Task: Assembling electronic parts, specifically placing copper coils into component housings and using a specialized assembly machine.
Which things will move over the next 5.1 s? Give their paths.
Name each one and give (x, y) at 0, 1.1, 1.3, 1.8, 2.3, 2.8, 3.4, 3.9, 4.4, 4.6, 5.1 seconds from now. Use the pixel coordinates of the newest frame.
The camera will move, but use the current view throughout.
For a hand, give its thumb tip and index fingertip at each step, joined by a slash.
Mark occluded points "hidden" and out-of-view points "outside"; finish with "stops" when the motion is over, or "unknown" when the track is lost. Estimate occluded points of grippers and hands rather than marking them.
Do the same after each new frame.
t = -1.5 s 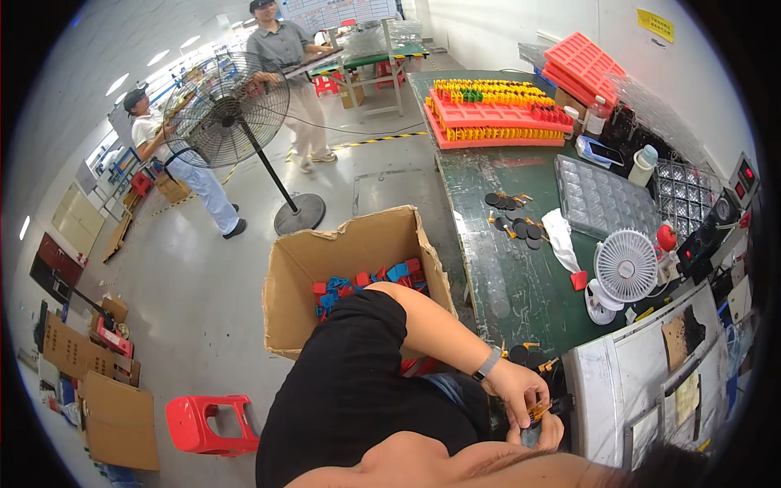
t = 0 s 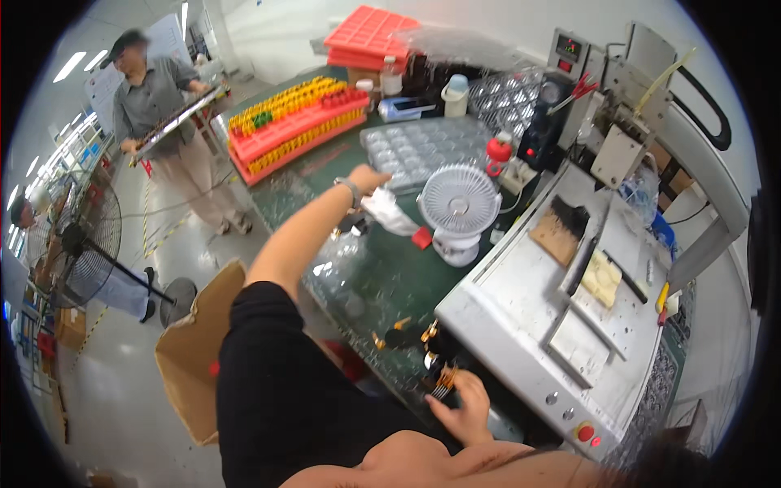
empty clear plastic compartment tray: (425, 149) (373, 151) (345, 153) (251, 155) (207, 325) (224, 343) stops
stack of round black parts with orange flex cables: (443, 384) (442, 384) (435, 384) (431, 392) (449, 383) (447, 386) (452, 388) (460, 386) (462, 378) (466, 378) (452, 386)
round black part with flex cable: (395, 338) (395, 338) (395, 338) (395, 338) (395, 338) (395, 338) (400, 334) (434, 349) (450, 361) hidden hidden
left hand: (390, 182)/(378, 186) (323, 161)/(326, 156) (278, 171)/(283, 165) (163, 250)/(167, 238) (136, 426)/(129, 402) (161, 370)/(141, 354) (401, 346)/(395, 328) (432, 341)/(440, 333) (437, 366)/(439, 356) (438, 382)/(455, 372) (420, 390)/(439, 378)
right hand: (429, 398)/(446, 373) (427, 396)/(443, 374) (422, 398)/(438, 376) (417, 402)/(433, 380) (436, 388)/(451, 366) (433, 390)/(453, 368) (436, 393)/(456, 370) (443, 397)/(459, 372) (442, 388)/(464, 362) (447, 386)/(470, 361) (436, 393)/(460, 367)

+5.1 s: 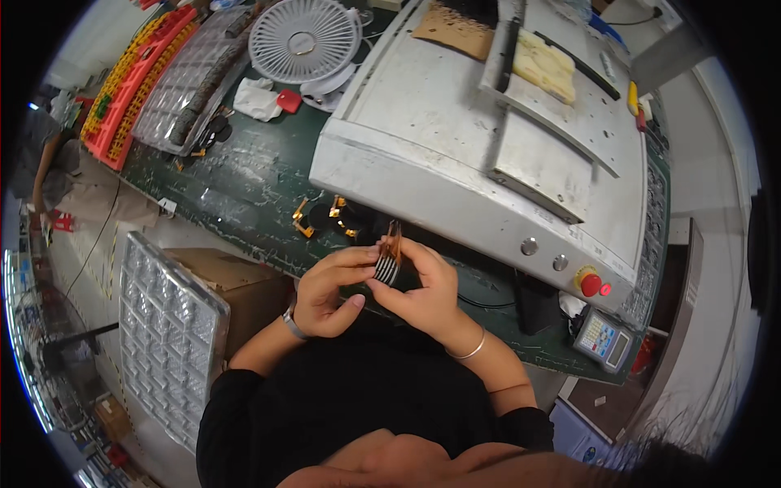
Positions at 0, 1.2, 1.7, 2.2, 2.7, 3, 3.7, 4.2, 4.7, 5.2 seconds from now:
empty clear plastic compartment tray: (168, 335) (168, 335) (168, 335) (168, 335) (168, 335) (168, 335) (78, 369) (122, 430) (188, 479) (184, 460)
stack of round black parts with orange flex cables: (387, 266) (403, 259) (389, 257) (383, 260) (385, 260) (392, 255) (408, 229) stops
left hand: (350, 287)/(362, 265) (358, 276)/(357, 267) (362, 278)/(373, 257) (359, 281)/(368, 260) (364, 280)/(372, 261) (304, 313)/(291, 288) (97, 442)/(85, 452) (117, 464)/(117, 473) (184, 479)/(190, 484) (182, 476)/(188, 483)
right hand: (372, 283)/(386, 238) (392, 283)/(397, 236) (384, 273)/(376, 243) (378, 277)/(369, 244) (380, 271)/(371, 248) (384, 264)/(371, 239) (411, 229)/(397, 217) (411, 231)/(399, 219) unknown

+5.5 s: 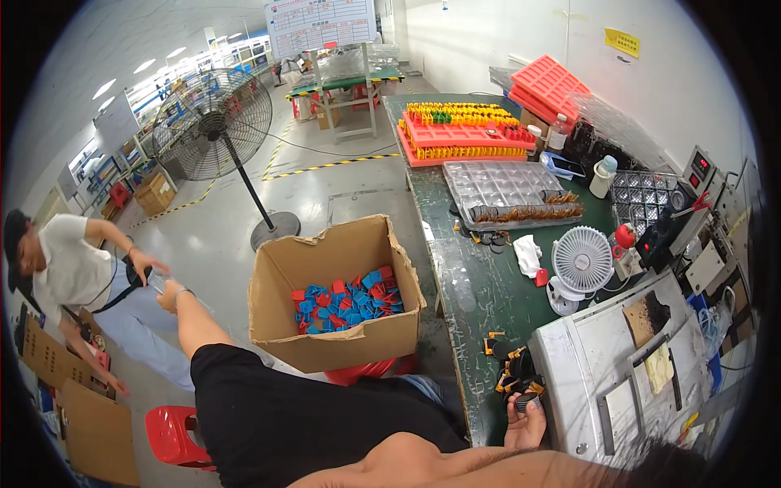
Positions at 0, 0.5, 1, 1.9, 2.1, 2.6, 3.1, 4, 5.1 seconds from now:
stack of round black parts with orange flex cables: (525, 400) (524, 401) (522, 402) (514, 406) (510, 404) (522, 402) (517, 405) (492, 270) (503, 267)
left hand: (166, 286)/(162, 293) (183, 220)/(162, 225) (494, 361)/(505, 341) (492, 355)/(506, 345) (492, 353)/(499, 346) (499, 399)/(511, 393) (495, 399)/(514, 401) (378, 329)/(391, 304) (471, 361)/(484, 340)
right hand: (530, 403)/(528, 394) (525, 405)/(522, 393) (516, 404)/(519, 392) (505, 409)/(511, 392) (501, 408)/(508, 392) (506, 405)/(519, 390) (506, 407)/(512, 387) (486, 283)/(491, 280) (508, 379)/(511, 375)

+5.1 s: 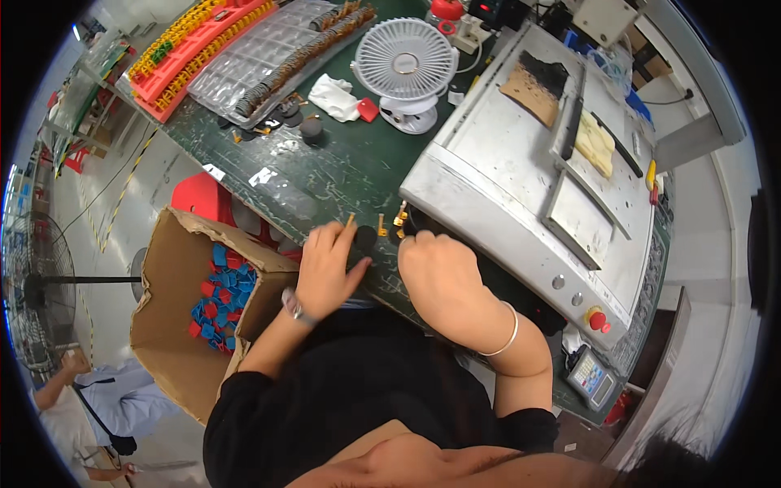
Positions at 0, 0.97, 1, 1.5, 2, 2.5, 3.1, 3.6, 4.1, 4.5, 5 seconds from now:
stack of round black parts with gold flex cables: hidden (414, 263) (419, 263) (420, 261) (398, 259) (400, 258) (434, 245) (440, 253) (393, 271) (396, 270) (461, 251)
round black part with flex cable: (364, 237) (384, 232) (385, 232) (395, 229) hidden hidden hidden hidden hidden hidden hidden
left hand: (361, 264)/(353, 235) (391, 273)/(399, 241) (389, 267)/(398, 240) (387, 237)/(386, 224) (386, 264)/(396, 247) (395, 270)/(395, 227) (384, 246)/(384, 200) (380, 251)/(383, 226) (380, 269)/(392, 247) (381, 282)/(397, 237) (393, 277)/(393, 239)
right hand: (414, 267)/(413, 261) (411, 296)/(412, 266) (412, 300)/(413, 272) (426, 297)/(425, 269) (415, 277)/(408, 243) (413, 282)/(411, 248) (436, 272)/(444, 230) (444, 280)/(451, 240) (410, 286)/(407, 255) (412, 293)/(407, 261) (460, 270)/(471, 235)

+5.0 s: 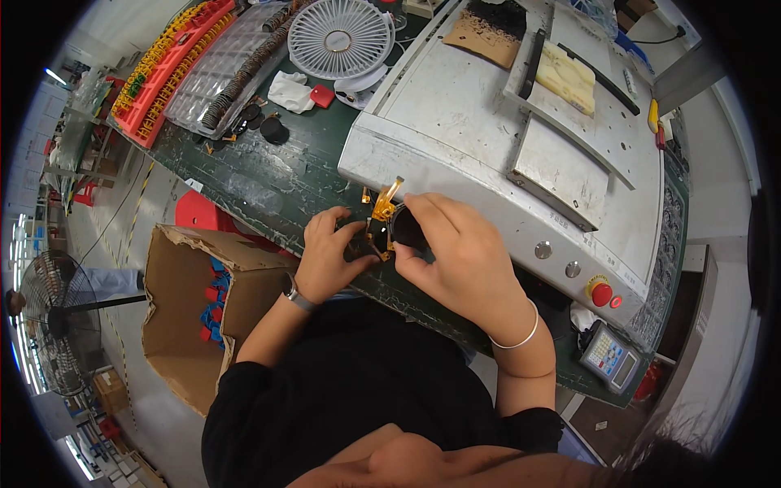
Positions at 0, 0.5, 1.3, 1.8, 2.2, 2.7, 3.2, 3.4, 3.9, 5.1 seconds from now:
stack of round black parts with gold flex cables: (403, 224) (384, 240) (352, 251) (404, 228) (382, 241) (354, 259) (362, 254) (363, 249) (360, 245) (356, 246)
round black part with flex cable: (360, 245) (337, 232) hidden hidden hidden hidden hidden hidden hidden hidden
left hand: (367, 261)/(359, 222) (331, 246)/(326, 224) (344, 264)/(338, 213) (361, 261)/(358, 229) (351, 256)/(350, 229) (357, 280)/(363, 234) (352, 274)/(349, 216) (349, 262)/(355, 224) (351, 255)/(348, 235) (346, 261)/(348, 227)
right hand: (408, 247)/(409, 205) (391, 266)/(389, 226) (367, 273)/(355, 235) (413, 250)/(406, 205) (399, 265)/(385, 221) (377, 277)/(355, 245) (373, 275)/(357, 234) (370, 271)/(355, 228) (364, 268)/(355, 224) (362, 268)/(355, 222)

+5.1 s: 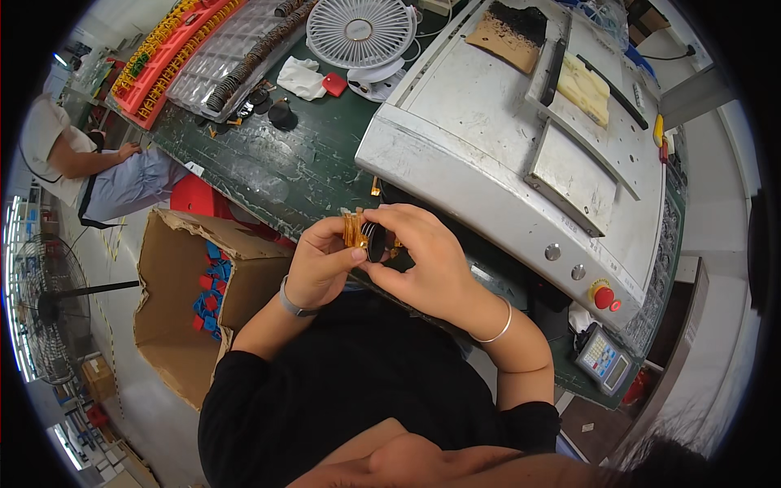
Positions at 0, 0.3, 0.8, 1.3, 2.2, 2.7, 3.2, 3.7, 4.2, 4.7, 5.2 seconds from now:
stack of round black parts with gold flex cables: (369, 239) (369, 244) (364, 254) (435, 224) (384, 245) (378, 242) (379, 246) (375, 250) (376, 252) (439, 230) (386, 236)
left hand: (356, 254)/(360, 219) (360, 268)/(358, 237) (364, 278)/(360, 251) (375, 246)/(375, 217) (368, 247)/(377, 228) (355, 247)/(374, 226) (370, 265)/(372, 218) (373, 271)/(371, 218) (379, 271)/(374, 202) (390, 244)/(387, 218) (367, 242)/(375, 204)
right hand: (374, 262)/(371, 214) (374, 270)/(369, 220) (374, 274)/(362, 238) (429, 252)/(440, 197) (396, 271)/(390, 228) (389, 266)/(382, 220) (385, 271)/(380, 225) (381, 273)/(370, 228) (382, 274)/(374, 233) (440, 258)/(447, 208) (400, 259)/(392, 223)

